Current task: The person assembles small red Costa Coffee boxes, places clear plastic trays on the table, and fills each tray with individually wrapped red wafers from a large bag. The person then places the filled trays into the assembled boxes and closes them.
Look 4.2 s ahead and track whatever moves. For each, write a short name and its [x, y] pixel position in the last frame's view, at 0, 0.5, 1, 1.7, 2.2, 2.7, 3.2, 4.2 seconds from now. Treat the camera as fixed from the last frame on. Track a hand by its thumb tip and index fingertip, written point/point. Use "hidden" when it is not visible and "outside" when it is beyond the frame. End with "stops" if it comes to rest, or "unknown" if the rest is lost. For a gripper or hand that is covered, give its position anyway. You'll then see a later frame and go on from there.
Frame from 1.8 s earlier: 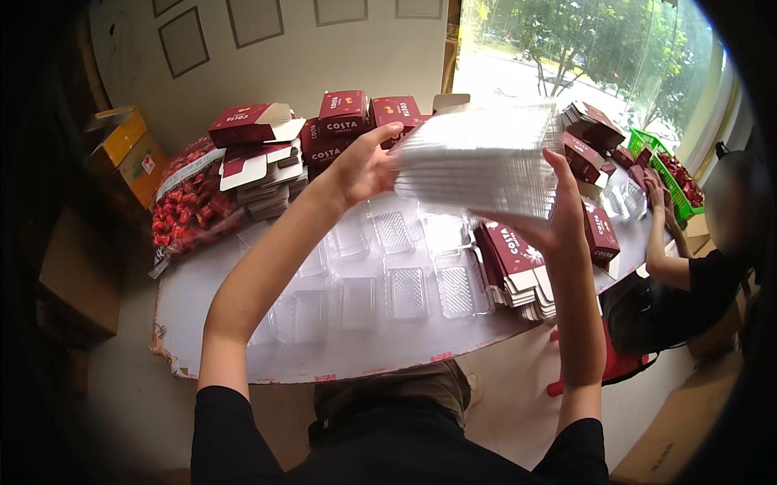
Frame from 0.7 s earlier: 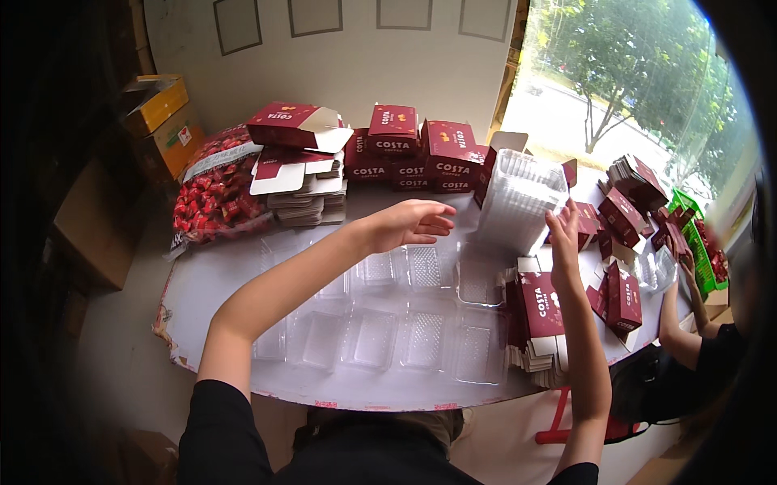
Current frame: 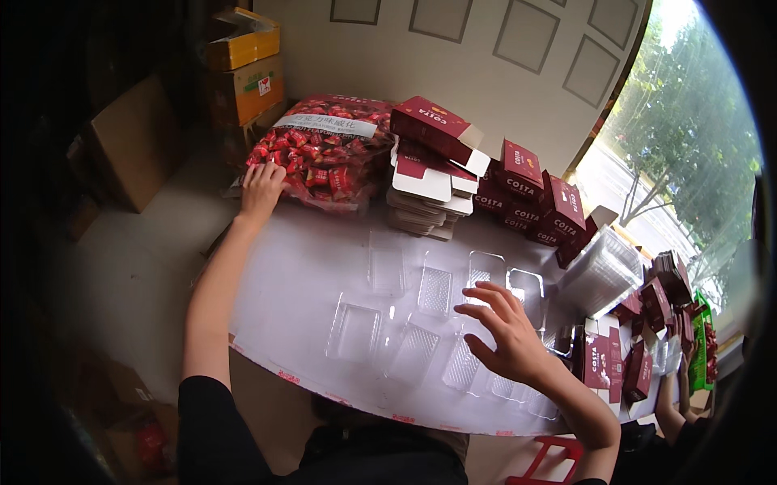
large bag of red wafers: [322, 152] [277, 187] [227, 255] [223, 270] [218, 273] [219, 278] [216, 284] [223, 271]
left hand: [284, 184]/[282, 174] [210, 229]/[204, 222] [204, 350]/[200, 343] [269, 370]/[270, 369] [257, 380]/[257, 380] [199, 380]/[193, 379] [240, 388]/[226, 381] [211, 368]/[208, 354]
right hand: [471, 338]/[462, 311] [451, 384]/[441, 357] [334, 459]/[319, 445] [327, 363]/[309, 334] [333, 350]/[324, 347] [361, 371]/[355, 372] [366, 375]/[357, 372] [346, 384]/[340, 377]

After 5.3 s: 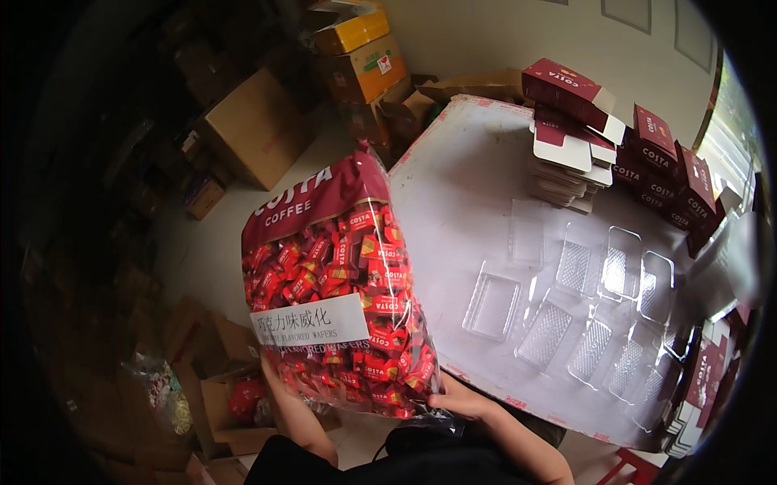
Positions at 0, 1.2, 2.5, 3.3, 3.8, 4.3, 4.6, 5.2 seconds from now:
large bag of red wafers: [334, 297] [473, 453] outside outside outside outside [340, 328] [391, 195]
right hand: [421, 402]/[413, 361] outside/[615, 475] outside unknown

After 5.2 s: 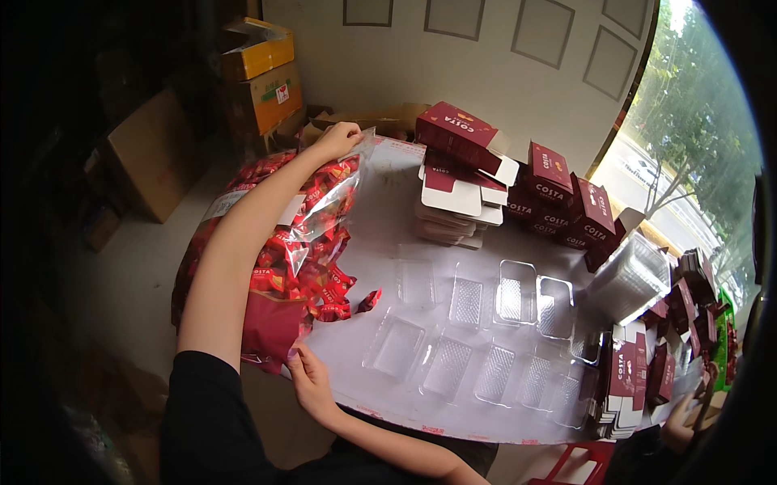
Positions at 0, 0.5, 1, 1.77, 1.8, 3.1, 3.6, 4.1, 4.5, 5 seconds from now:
large bag of red wafers: [277, 242] [303, 215] [301, 217] [297, 222] [295, 223] [295, 229] stops
handful of red wrapped wafers: hidden hidden hidden hidden hidden [341, 283] [330, 301] [368, 287] [408, 333] [402, 376]
handful of red wrapped wafers: hidden hidden hidden hidden hidden [326, 331] [335, 343] [348, 342] [367, 337] [372, 356]
left hand: [361, 136]/[355, 138] [418, 165]/[423, 156] [314, 261]/[324, 206] [275, 195]/[277, 198] [274, 195]/[277, 199] [311, 337]/[301, 317] [321, 350]/[308, 326] [348, 352]/[338, 329] [361, 351]/[362, 329] [375, 367]/[360, 330]
right hand: [286, 351]/[276, 349] [265, 329]/[262, 332] [257, 346]/[259, 343] [305, 355]/[303, 334] [312, 346]/[313, 323] [325, 308]/[350, 294] [326, 324]/[336, 287] [363, 303]/[368, 283] [420, 341]/[415, 326] [404, 380]/[411, 361]

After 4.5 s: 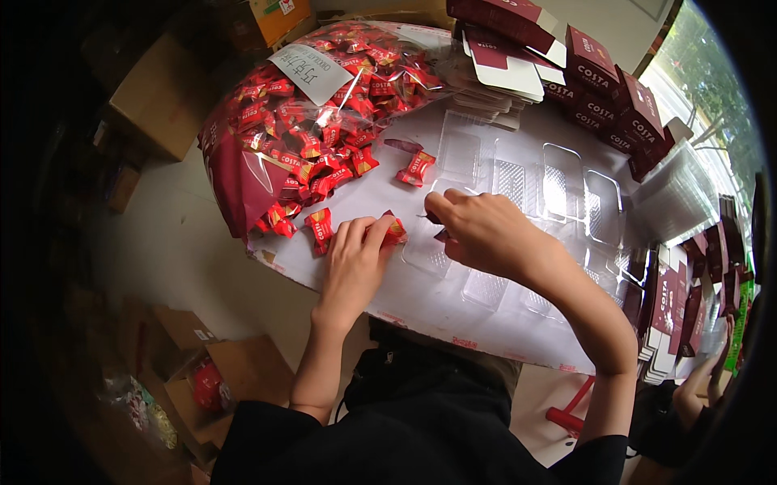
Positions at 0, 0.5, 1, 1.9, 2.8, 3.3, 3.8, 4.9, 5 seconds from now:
handful of red wrapped wafers: [438, 223] [430, 276] [423, 287] [423, 301] [424, 308] [431, 297] stops
handful of red wrapped wafers: [391, 230] [394, 249] [412, 243] [440, 251] [445, 256] [439, 266] [440, 268] [426, 245] [426, 245]
left hand: [384, 248]/[385, 221] [399, 264]/[380, 216] [412, 255]/[394, 209] [417, 268]/[450, 228] [427, 259]/[433, 246] [424, 277]/[424, 256] [421, 287]/[423, 264] [405, 249]/[405, 223] [405, 248]/[406, 222]
right hand: [453, 233]/[447, 214] [434, 282]/[442, 258] [438, 295]/[436, 275] [454, 301]/[451, 292] [454, 297]/[456, 293] [475, 266]/[467, 249] [462, 253]/[462, 253] [429, 253]/[427, 230] [432, 250]/[431, 230]

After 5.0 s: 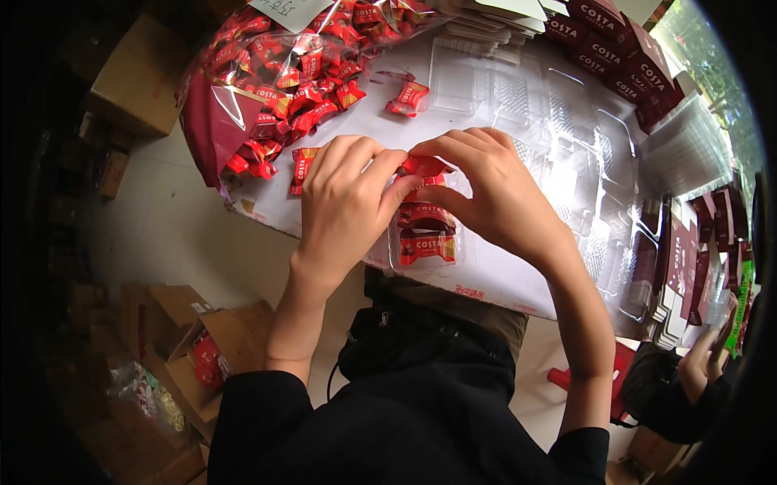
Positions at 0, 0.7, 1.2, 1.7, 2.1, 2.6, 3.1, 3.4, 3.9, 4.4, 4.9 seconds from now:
clear plastic tray: [426, 227] [426, 227] [426, 227] [426, 227] [426, 227] [426, 227] [426, 227] [426, 227] [426, 227] [417, 235] [425, 250]
handful of red wrapped wafers: [427, 240] [427, 240] [421, 248] [410, 248] [404, 249] [409, 252] [419, 251] [411, 252] [407, 258] [407, 263] [412, 279]
handful of red wrapped wafers: [424, 177] [418, 195] [408, 196] [411, 200] [406, 197] [411, 208] [410, 206] [406, 208] [402, 211] [417, 227] [425, 215]
left hand: [399, 183]/[399, 152] [408, 216]/[399, 193] [401, 233]/[392, 218] [423, 277]/[396, 225] [407, 259]/[394, 223] [399, 266]/[378, 238] [409, 262]/[406, 237] [400, 257]/[408, 231] [404, 266]/[399, 230] [410, 288]/[382, 231] [423, 311]/[424, 211]
right hand: [431, 182]/[429, 158] [429, 184]/[423, 167] [427, 203]/[418, 181] [427, 216]/[424, 185] [422, 208]/[422, 185] [423, 227]/[412, 190] [430, 219]/[411, 183] [431, 214]/[419, 190] [423, 215]/[417, 188] [444, 251]/[423, 205] [436, 304]/[429, 221]

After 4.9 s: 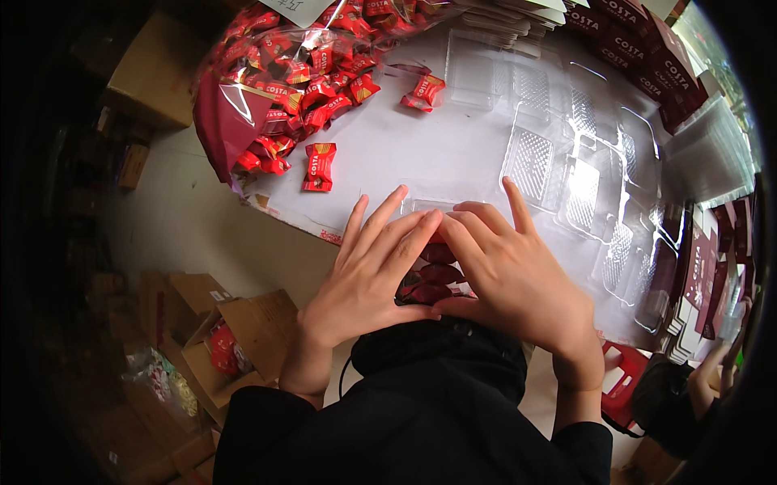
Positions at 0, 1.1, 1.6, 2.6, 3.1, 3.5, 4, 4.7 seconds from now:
clear plastic tray: [433, 255] [437, 228] [444, 231] [438, 263] [436, 266] [439, 266] [445, 263] [441, 258]
red wrapped Costa wafer: [319, 167] [320, 166] [369, 159] [402, 140] [435, 197] [442, 222] [435, 221] [432, 227]
red wrapped Costa wafer: [424, 93] [424, 93] [424, 93] [413, 133] [420, 167] [430, 192] [418, 195] [425, 196]
left hand: [434, 312]/[438, 210] [352, 192]/[315, 156] [372, 168]/[355, 137] [385, 155]/[414, 102] [413, 203]/[445, 153] [419, 221]/[455, 176] [409, 223]/[446, 182] [394, 209]/[424, 177]
right hand: [447, 306]/[444, 221] [451, 267]/[457, 199] [447, 275]/[451, 211] [428, 296]/[427, 232] [430, 292]/[435, 232] [435, 291]/[442, 237] [440, 288]/[451, 239] [428, 291]/[445, 214]

